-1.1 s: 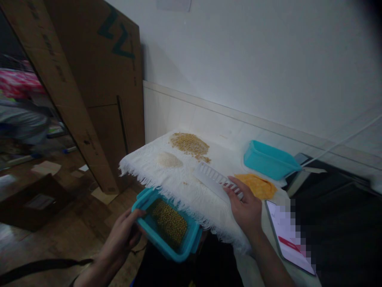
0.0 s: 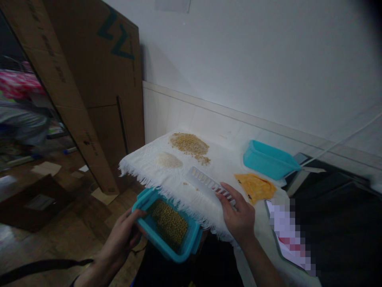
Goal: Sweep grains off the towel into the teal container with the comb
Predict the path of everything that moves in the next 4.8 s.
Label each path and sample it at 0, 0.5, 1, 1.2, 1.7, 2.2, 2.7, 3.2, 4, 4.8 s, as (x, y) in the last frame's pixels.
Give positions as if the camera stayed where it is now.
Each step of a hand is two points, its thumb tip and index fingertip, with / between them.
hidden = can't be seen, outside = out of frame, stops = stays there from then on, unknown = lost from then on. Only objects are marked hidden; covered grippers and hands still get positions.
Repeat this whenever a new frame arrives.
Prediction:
white plastic comb scraper: (207, 186) (200, 186) (191, 198) (185, 206) (213, 177) (186, 156) (174, 149) (188, 178) (168, 151) (188, 153)
left hand: (147, 210)/(142, 218) (149, 212)/(144, 220) (151, 213)/(146, 222) (150, 214)/(146, 222) (150, 213)/(145, 223) (145, 213)/(142, 221) (146, 213)/(145, 220) (148, 214)/(149, 219) (150, 214)/(154, 215) (149, 211)/(151, 217)
right hand: (220, 192)/(219, 185) (211, 192)/(206, 184) (207, 203)/(200, 196) (209, 211)/(202, 204) (220, 192)/(217, 179) (194, 175)/(189, 157) (180, 162)/(178, 150) (198, 178)/(204, 175) (173, 147)/(176, 144) (194, 159)/(192, 157)

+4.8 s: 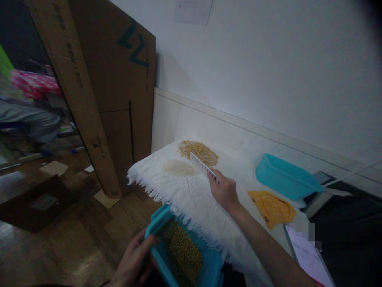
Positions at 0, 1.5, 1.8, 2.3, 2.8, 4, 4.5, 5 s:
white plastic comb scraper: (203, 167) (217, 169) (227, 171) (244, 164) (230, 161) (215, 154) (215, 161) (217, 170)
right hand: (209, 175)/(206, 171) (226, 167)/(225, 170) (237, 171)/(235, 173) (253, 163)/(254, 161) (237, 166)/(235, 163) (225, 158)/(221, 157) (226, 163)/(222, 163) (233, 173)/(224, 171)

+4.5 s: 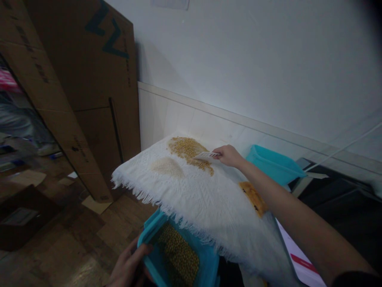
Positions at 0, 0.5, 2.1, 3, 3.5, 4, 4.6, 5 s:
white plastic comb scraper: (205, 156) (207, 165) (198, 164) (214, 175) (202, 183) (217, 186) (244, 173) (219, 165)
small batch of mixed soybeans and rice: (202, 165) (204, 169) (205, 177) (196, 183) hidden hidden (214, 182) (213, 184)
right hand: (216, 158)/(211, 158) (222, 167)/(214, 166) (217, 167)/(206, 166) (218, 170)/(211, 160) (205, 175)/(200, 167) (221, 181)/(215, 174) (249, 167)/(247, 159) (226, 171)/(224, 169)

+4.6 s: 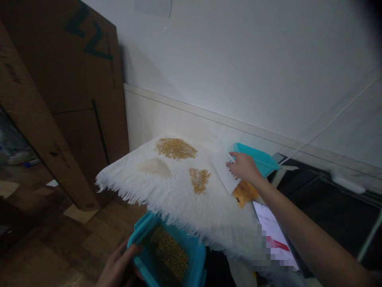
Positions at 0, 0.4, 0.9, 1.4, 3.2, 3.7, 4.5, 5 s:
white plastic comb scraper: (226, 169) (203, 163) (188, 157) (193, 156) (201, 177) (233, 183) (233, 203) (230, 216)
teal container with soybeans: (168, 253) (168, 253) (168, 252) (167, 253) hidden (172, 259) (176, 263) (179, 266)
small batch of mixed soybeans and rice: (199, 179) (198, 181) (197, 190) (195, 181) (197, 185) (199, 186) stops
right hand: (229, 163)/(227, 156) (209, 168)/(207, 167) (193, 169)/(191, 168) (202, 156)/(199, 154) (215, 182)/(210, 176) (243, 185)/(242, 184) (246, 218)/(239, 211) (240, 234)/(234, 228)

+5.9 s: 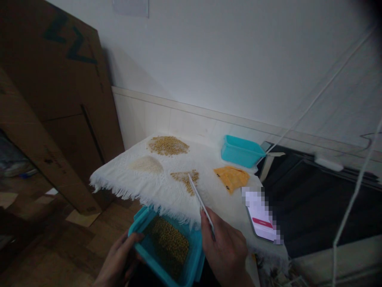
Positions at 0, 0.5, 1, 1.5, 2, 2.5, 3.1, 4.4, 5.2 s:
white plastic comb scraper: (201, 202) (201, 200) (195, 175) (194, 171) (197, 174) (198, 178) (195, 182) (198, 176) (195, 178)
teal container with soybeans: (167, 246) (167, 247) (167, 246) (166, 245) (169, 248) (177, 254) (177, 251) (171, 254) (173, 255)
left hand: (146, 231)/(142, 245) (145, 231)/(142, 245) (145, 230)/(142, 245) (142, 230)/(141, 245) (146, 233)/(143, 248) (153, 238)/(150, 249) (153, 235)/(150, 246) (146, 237)/(144, 245) (150, 235)/(150, 242)
right hand: (204, 213)/(201, 210) (215, 200)/(214, 201) (202, 172)/(205, 174) (203, 166)/(205, 168) (205, 171)/(206, 173) (206, 173)/(207, 176) (203, 178)/(204, 177) stops

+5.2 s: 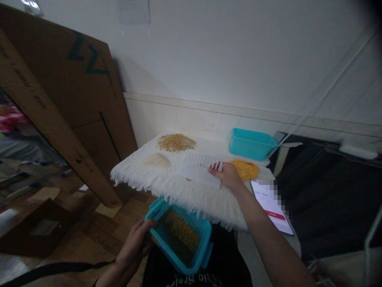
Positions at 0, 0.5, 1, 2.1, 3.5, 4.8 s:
white plastic comb scraper: (199, 170) (198, 172) (196, 176) (215, 174) (197, 175) (212, 194)
left hand: (159, 218)/(160, 225) (158, 217)/(159, 225) (155, 218)/(153, 225) (152, 232)/(152, 237) unknown
right hand: (207, 169)/(209, 170) (206, 170)/(207, 171) (203, 178)/(204, 176) (221, 180)/(222, 179) (205, 180)/(202, 180) (221, 202)/(216, 200)

